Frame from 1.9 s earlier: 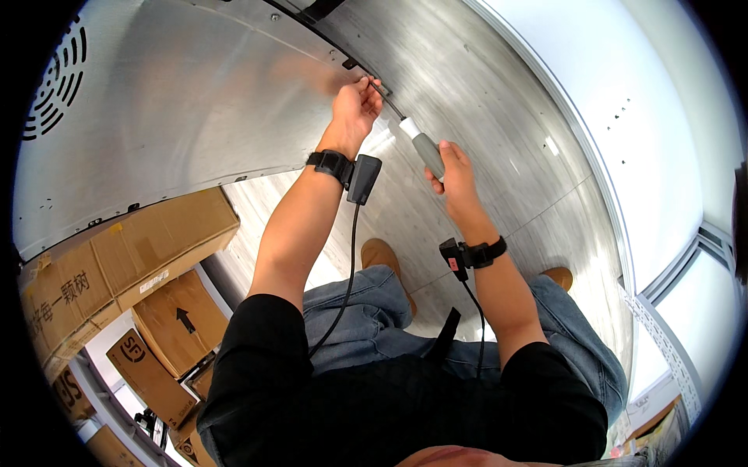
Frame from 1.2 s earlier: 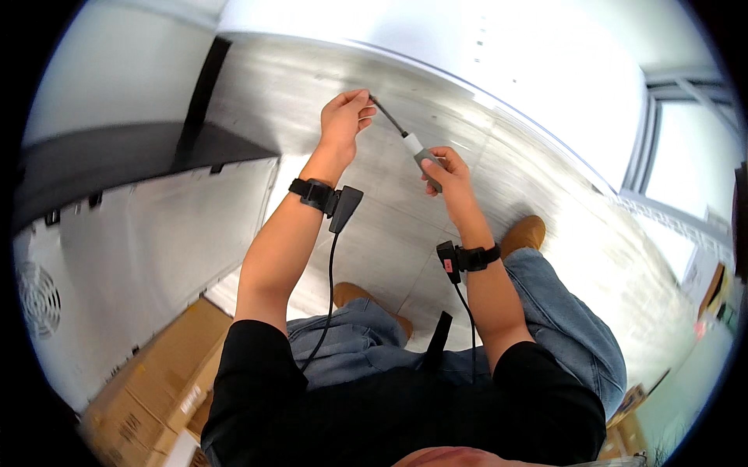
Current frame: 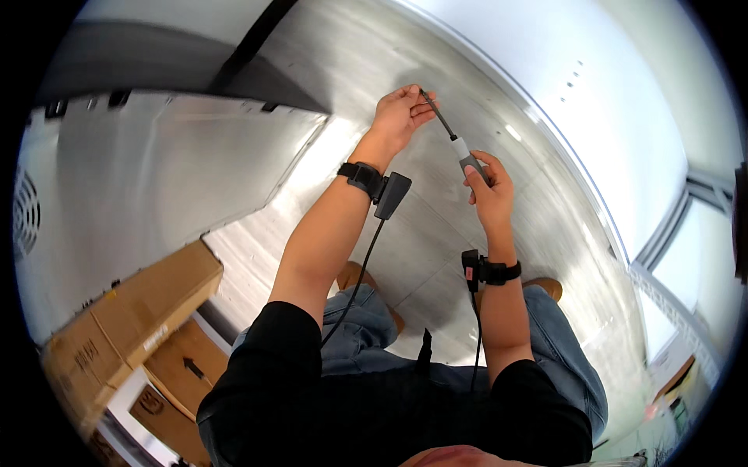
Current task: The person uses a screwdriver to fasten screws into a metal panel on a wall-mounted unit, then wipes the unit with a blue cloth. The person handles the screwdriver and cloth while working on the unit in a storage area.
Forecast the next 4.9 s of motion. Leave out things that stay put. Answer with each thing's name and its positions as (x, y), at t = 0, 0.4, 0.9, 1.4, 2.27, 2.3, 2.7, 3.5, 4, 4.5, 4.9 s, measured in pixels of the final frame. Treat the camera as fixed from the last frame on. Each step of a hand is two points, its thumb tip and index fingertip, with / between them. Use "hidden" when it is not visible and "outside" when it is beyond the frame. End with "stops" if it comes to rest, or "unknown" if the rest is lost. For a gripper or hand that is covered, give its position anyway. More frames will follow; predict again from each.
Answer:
gray and white screwdriver: (460, 148) (379, 144) (363, 156) (370, 151) (363, 153) (362, 154) (360, 150) (362, 149) (363, 145) (355, 147) (363, 151)
small metal screw: (420, 89) (310, 128) (298, 151) (316, 140) (324, 119) stops
left hand: (414, 86)/(424, 89) (315, 122)/(324, 121) (299, 148)/(308, 143) (315, 138)/(323, 134) (326, 120)/(329, 119) (325, 120)/(329, 118) (327, 117)/(329, 117) (328, 121)/(328, 115) (331, 121)/(328, 115) (326, 115)/(331, 113) (323, 114)/(328, 110)
right hand: (470, 168)/(472, 156) (396, 152)/(394, 143) (379, 157)/(376, 152) (387, 161)/(385, 147) (372, 172)/(376, 161) (372, 172)/(375, 161) (369, 168)/(373, 159) (378, 164)/(383, 165) (384, 157)/(386, 164) (378, 152)/(373, 170) (380, 160)/(380, 175)

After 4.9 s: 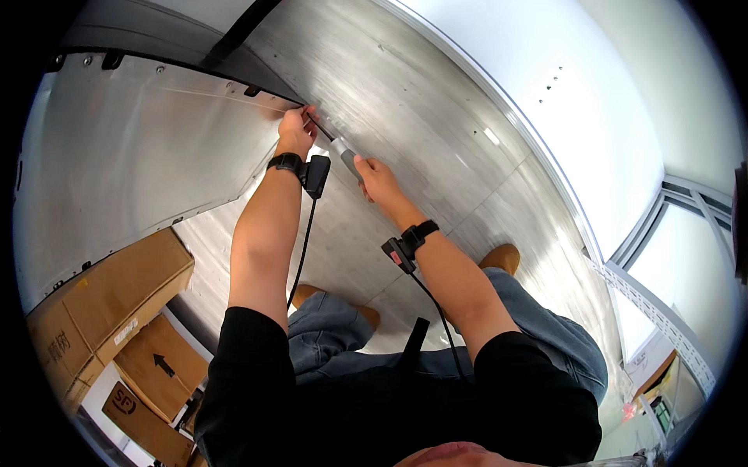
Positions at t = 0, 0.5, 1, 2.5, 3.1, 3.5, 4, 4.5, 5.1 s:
gray and white screwdriver: (339, 146) (435, 122) (562, 142) (281, 195) (220, 261) (186, 271) (175, 273) stops
small metal screw: (560, 68) (560, 68) (553, 63) (218, 202) (158, 244) (135, 239) (126, 235) stops
left hand: (301, 109)/(307, 105) (414, 68)/(417, 66) (547, 60)/(540, 48) (218, 194)/(227, 192) (163, 229)/(173, 226) (144, 228)/(150, 214) (138, 222)/(143, 210) (137, 219)/(144, 211) (141, 219)/(150, 215)
right hand: (356, 155)/(355, 171) (451, 146)/(440, 149) (559, 168)/(553, 157) (311, 198)/(298, 184) (240, 284)/(237, 261) (200, 292)/(203, 273) (185, 292)/(192, 273) (178, 292)/(188, 280) (183, 298)/(201, 281)

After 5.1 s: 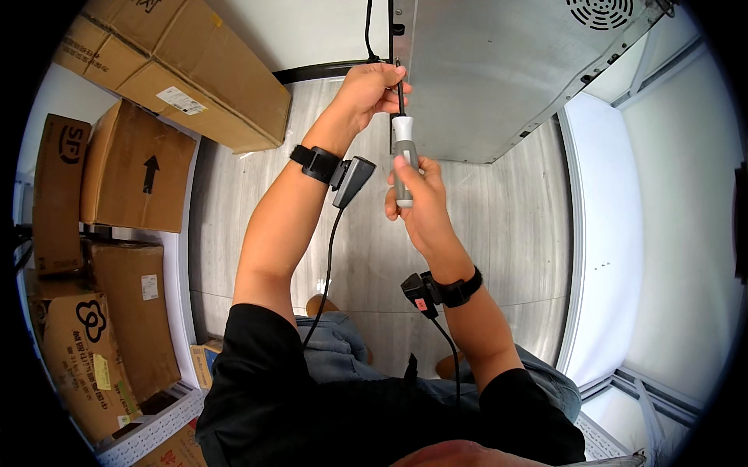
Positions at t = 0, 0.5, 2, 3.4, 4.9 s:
gray and white screwdriver: (403, 132) (398, 127) (400, 133) (613, 287) (557, 199)
small metal screw: (608, 264) (608, 264) (608, 264) (608, 264) (504, 160)
left hand: (401, 68)/(405, 76) (400, 72)/(407, 80) (398, 65)/(408, 69) (587, 256)/(587, 250) (493, 152)/(499, 155)
right hand: (403, 156)/(402, 162) (414, 147)/(391, 167) (404, 155)/(393, 162) (613, 300)/(606, 304) (572, 217)/(576, 206)

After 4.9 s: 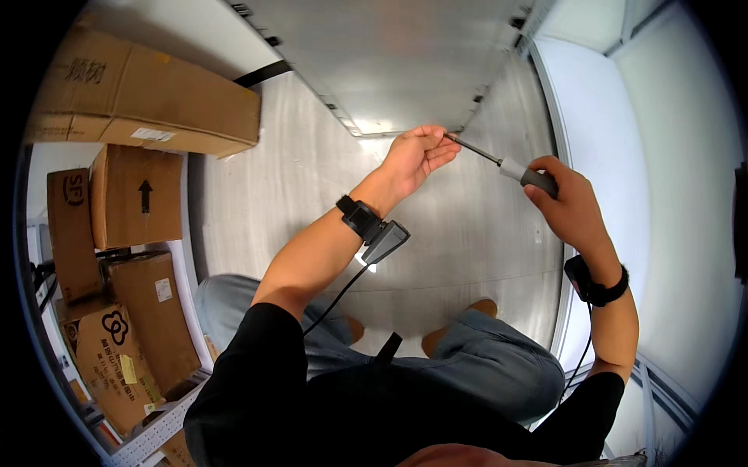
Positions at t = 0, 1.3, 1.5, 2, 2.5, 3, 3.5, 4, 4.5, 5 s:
gray and white screwdriver: (510, 168) (342, 159) (341, 158) (341, 156) (340, 157) (339, 156) (338, 157) (343, 155) (341, 154) (335, 161)
small metal screw: (445, 134) (341, 104) (342, 103) (340, 102) (339, 102) (337, 101) (339, 103) (338, 102) (337, 101) hidden
left hand: (436, 128)/(444, 130) (342, 102)/(350, 107) (343, 103)/(350, 107) (339, 104)/(348, 105) (339, 109)/(347, 106) (340, 111)/(348, 106) (341, 113)/(348, 107) (345, 110)/(350, 110) (337, 101)/(348, 105) (335, 102)/(347, 104)
right hand: (532, 187)/(537, 173) (336, 181)/(347, 180) (334, 180)/(346, 179) (338, 176)/(344, 178) (339, 181)/(352, 183) (346, 183)/(341, 189) (345, 185)/(336, 195) (358, 184)/(338, 196) (352, 179)/(342, 191) (348, 191)/(337, 202)

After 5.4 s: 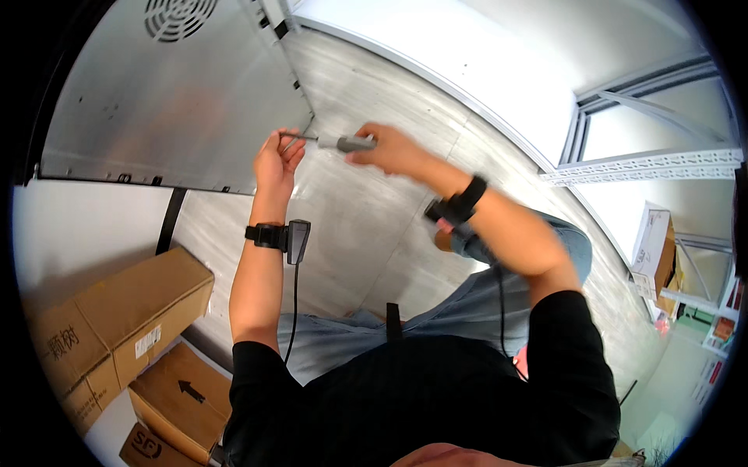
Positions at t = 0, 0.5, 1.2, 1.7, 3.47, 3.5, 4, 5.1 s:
gray and white screwdriver: (328, 141) (499, 67) (490, 94) (446, 86) (287, 213) stops
small dark screw: (468, 66) (468, 66) (459, 68) (396, 74) (250, 188) stops
left hand: (275, 133)/(287, 128) (446, 69)/(446, 72) (455, 67)/(452, 68) (387, 76)/(394, 75) (250, 190)/(255, 186) stops
right hand: (348, 155)/(360, 145) (515, 79)/(508, 81) (500, 103)/(492, 103) (465, 90)/(456, 90) (298, 221)/(301, 220) (298, 221)/(301, 219) stops

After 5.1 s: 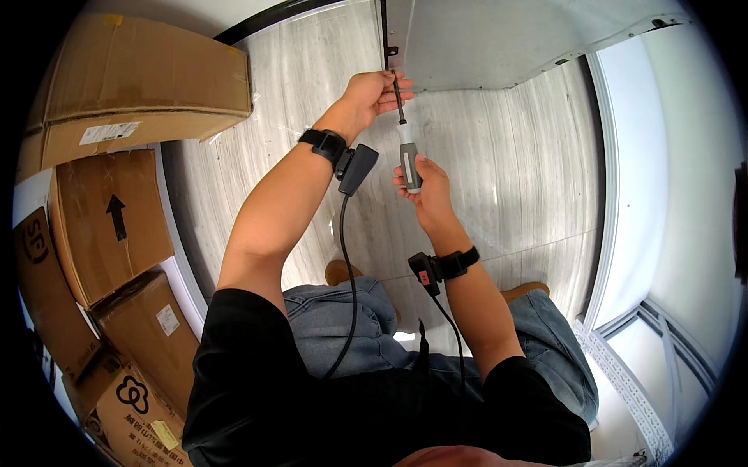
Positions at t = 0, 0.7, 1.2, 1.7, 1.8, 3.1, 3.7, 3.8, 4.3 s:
gray and white screwdriver: (404, 133) (405, 132) (407, 131) (409, 131) (407, 130) (406, 140) (524, 142) (614, 168) (650, 242)
left hand: (388, 75)/(401, 76) (388, 73)/(401, 75) (387, 72)/(400, 73) (387, 72)/(401, 73) (386, 73)/(400, 73) (387, 70)/(398, 71) (443, 82)/(451, 88) (489, 86)/(492, 90) (613, 197)/(612, 188)
right hand: (415, 155)/(406, 161) (416, 155)/(411, 162) (421, 154)/(408, 163) (421, 155)/(410, 166) (419, 156)/(407, 168) (418, 165)/(404, 176) (552, 156)/(539, 163) (643, 182)/(629, 177) (653, 264)/(648, 252)

